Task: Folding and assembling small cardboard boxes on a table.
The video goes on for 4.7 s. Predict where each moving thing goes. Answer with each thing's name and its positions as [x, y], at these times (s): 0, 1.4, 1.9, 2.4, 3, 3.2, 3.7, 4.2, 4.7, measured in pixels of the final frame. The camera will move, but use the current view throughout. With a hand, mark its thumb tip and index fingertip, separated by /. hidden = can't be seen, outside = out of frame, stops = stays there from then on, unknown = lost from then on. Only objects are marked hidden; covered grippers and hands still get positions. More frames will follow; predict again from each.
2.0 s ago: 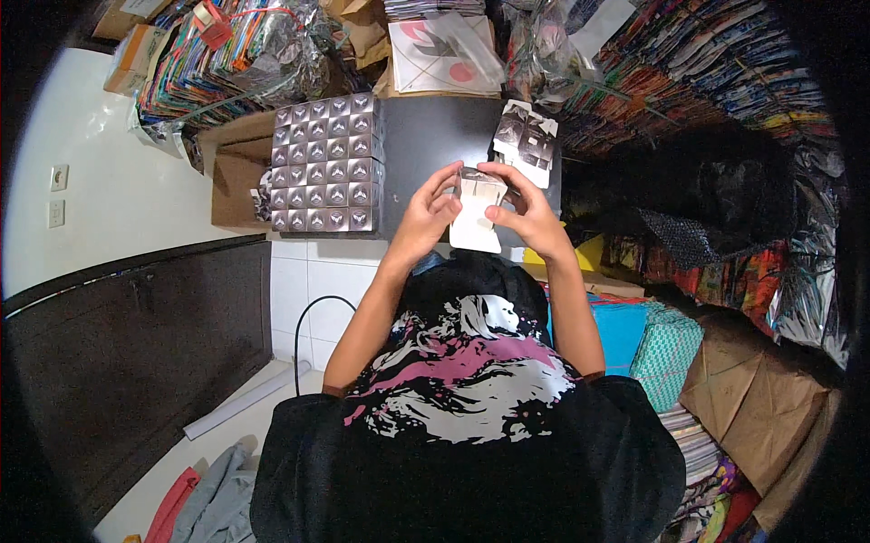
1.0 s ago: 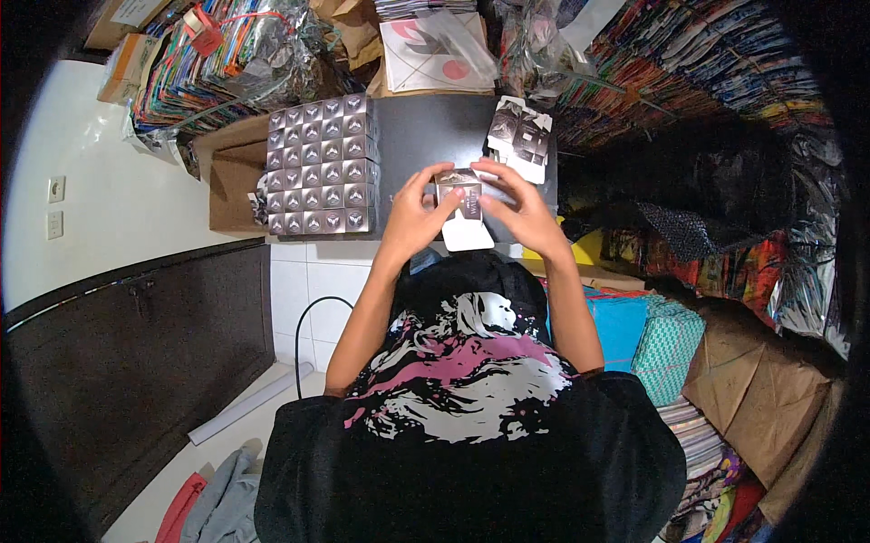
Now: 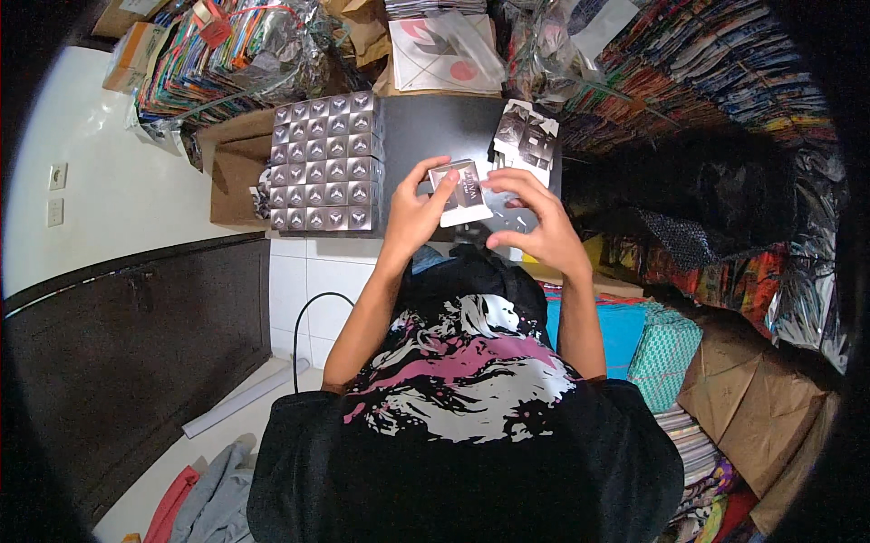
small glossy brown printed cardboard box: [459, 190] [351, 186] [358, 190] [362, 190] [352, 216] [353, 215] [350, 215] [352, 216] [368, 212]
left hand: [456, 175]/[449, 163] [355, 178]/[351, 157] [350, 201]/[353, 163] [360, 210]/[356, 169] [362, 246]/[360, 189] [361, 250]/[359, 191] [363, 249]/[355, 190] [361, 250]/[354, 187] [353, 215]/[360, 191]
right hand: [491, 235]/[488, 189] [368, 210]/[377, 192] [377, 188]/[380, 173] [385, 190]/[388, 169] [354, 226]/[371, 184] [357, 234]/[369, 192] [356, 236]/[365, 192] [358, 243]/[367, 196] [376, 213]/[372, 195]

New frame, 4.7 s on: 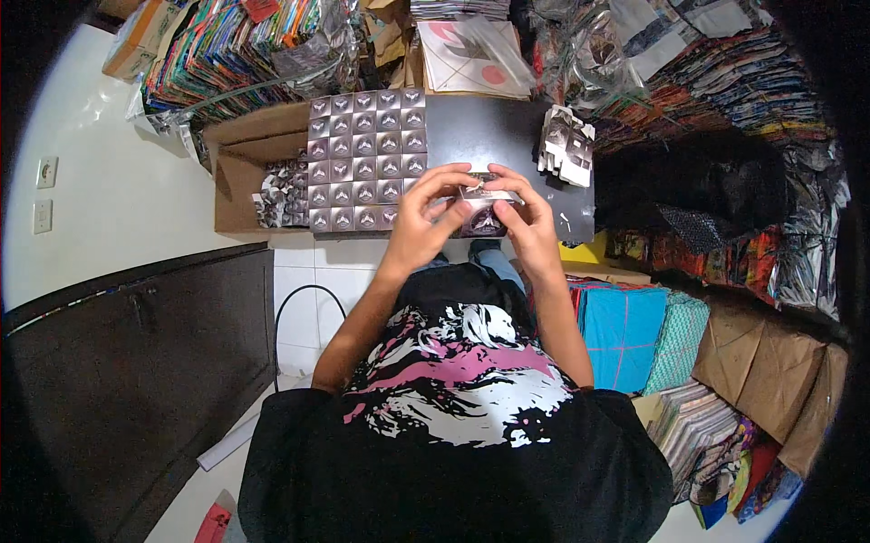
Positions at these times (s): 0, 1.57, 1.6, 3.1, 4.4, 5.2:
small glossy brown printed cardboard box: [484, 204] [463, 214] [463, 212] [520, 175] [325, 96] [315, 103]
left hand: [473, 206]/[473, 183] [467, 229]/[450, 190] [466, 228]/[445, 187] [524, 207]/[503, 159] [332, 232]/[320, 217] [331, 236]/[321, 221]
right hand: [494, 205]/[484, 188] [471, 227]/[475, 192] [470, 226]/[475, 189] [535, 220]/[517, 154] [336, 111]/[330, 84] [328, 120]/[320, 83]

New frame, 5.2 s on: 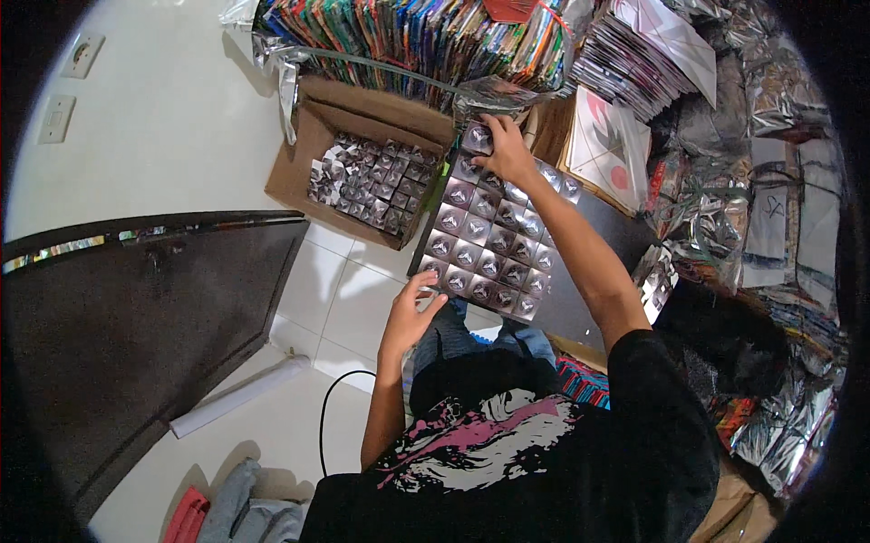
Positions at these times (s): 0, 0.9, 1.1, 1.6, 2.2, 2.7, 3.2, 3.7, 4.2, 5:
small glossy brown printed cardboard box: [657, 281] [657, 281] [652, 278] [655, 282] [681, 345] [671, 366] [651, 348] [638, 349] [625, 328] [627, 330]
left hand: [445, 298]/[434, 273] [551, 309]/[552, 286] [576, 325]/[579, 305] [613, 344]/[612, 324] [647, 352]/[629, 305] [631, 376]/[631, 338] [630, 326]/[620, 326] [619, 313]/[613, 312] [609, 302]/[588, 304] [608, 293]/[601, 282]
right hand: [476, 159]/[486, 114] [642, 286]/[657, 270] [641, 284]/[659, 258] [643, 277]/[660, 259] [679, 319]/[682, 311] [666, 376]/[673, 357] [643, 331]/[647, 339] [640, 332]/[630, 320] [620, 315]/[616, 314] [632, 312]/[625, 307]

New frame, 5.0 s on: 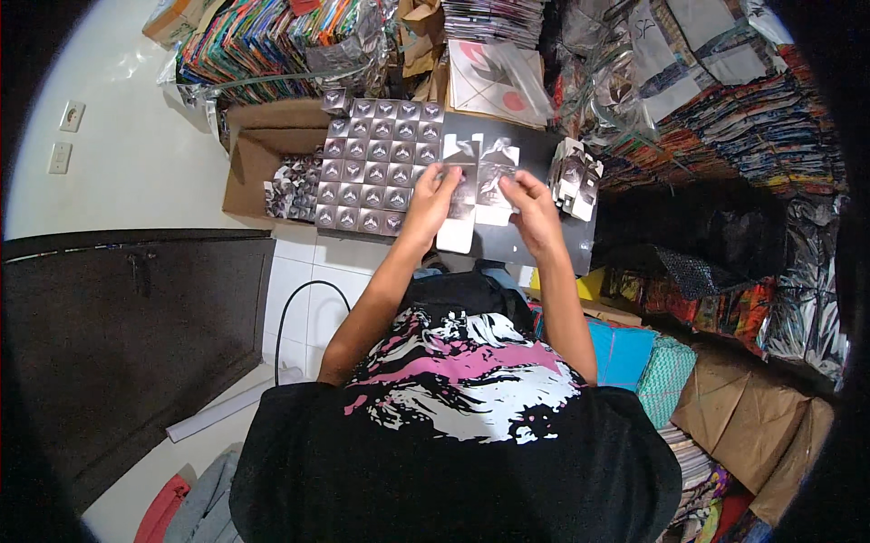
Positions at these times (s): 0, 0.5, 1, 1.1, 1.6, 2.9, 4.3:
small glossy brown printed cardboard box: [478, 186] [481, 173] [490, 187] [492, 181] [472, 177] [485, 205] [478, 197]
left hand: [456, 165]/[459, 166] [494, 195]/[467, 158] [484, 215]/[471, 160] [487, 209]/[470, 155] [494, 223]/[466, 170] [486, 244]/[466, 180] [474, 226]/[465, 203]
right hand: [501, 181]/[495, 180] [498, 184]/[508, 151] [507, 211]/[522, 148] [496, 209]/[521, 147] [495, 194]/[519, 158] [501, 207]/[504, 197] [487, 217]/[493, 211]

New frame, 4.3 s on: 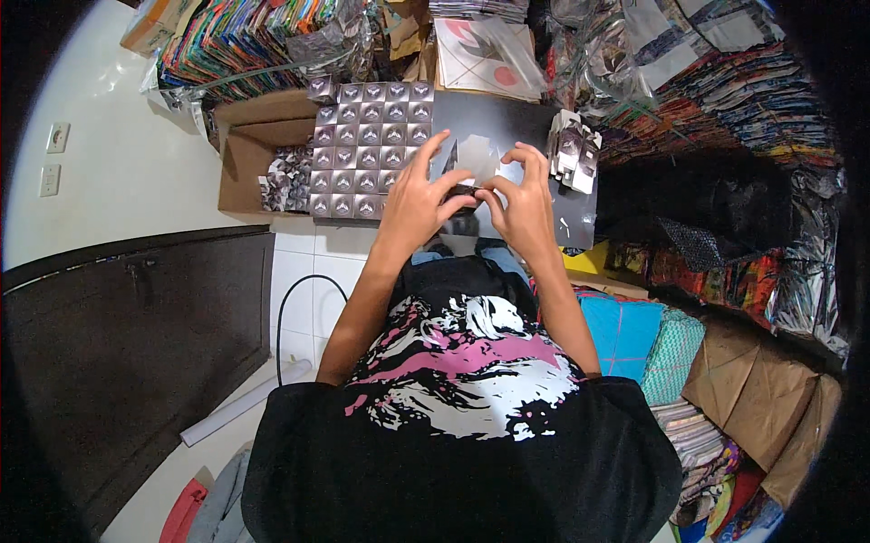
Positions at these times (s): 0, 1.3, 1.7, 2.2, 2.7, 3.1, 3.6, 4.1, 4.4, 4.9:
small glossy brown printed cardboard box: [473, 174] [480, 182] [474, 171] [477, 175] [476, 198] [475, 201] [493, 214] [478, 205] [468, 187] [467, 183]
left hand: [471, 205]/[460, 181] [476, 206]/[462, 169] [467, 192]/[460, 186] [470, 194]/[462, 187] [461, 203]/[462, 197] [461, 211]/[463, 205] [477, 232]/[478, 179] [493, 219]/[479, 185] [486, 205]/[466, 172] [483, 207]/[465, 157]
right hand: [483, 194]/[489, 188] [488, 201]/[484, 191] [489, 192]/[488, 182] [492, 190]/[494, 184] [491, 207]/[491, 196] [496, 199]/[493, 178] [505, 196]/[499, 184] [523, 178]/[516, 161] [487, 195]/[486, 166] [479, 207]/[479, 198]

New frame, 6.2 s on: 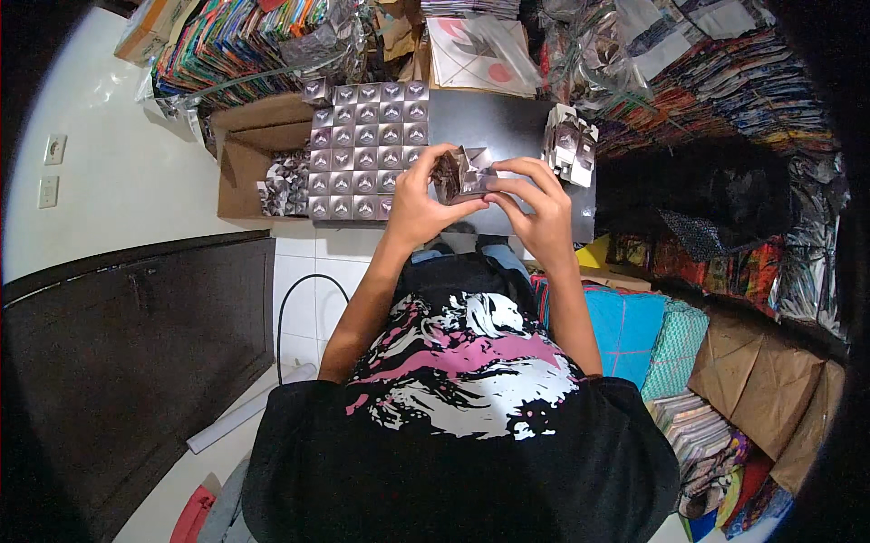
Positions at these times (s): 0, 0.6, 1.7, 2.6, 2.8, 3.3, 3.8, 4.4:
small glossy brown printed cardboard box: [465, 176] [465, 182] [478, 201] [466, 188] [464, 184] [479, 203] [487, 186] [477, 180]
left hand: [484, 205]/[455, 152] [482, 206]/[461, 156] [479, 226]/[476, 175] [484, 212]/[462, 167] [475, 198]/[455, 164] [476, 235]/[478, 160] [483, 208]/[477, 160] [479, 210]/[461, 164]
right hand: [492, 199]/[496, 186] [487, 204]/[490, 192] [477, 230]/[482, 215] [491, 200]/[496, 181] [482, 204]/[481, 190] [491, 198]/[491, 170] [511, 171]/[511, 168] [510, 180]/[516, 159]

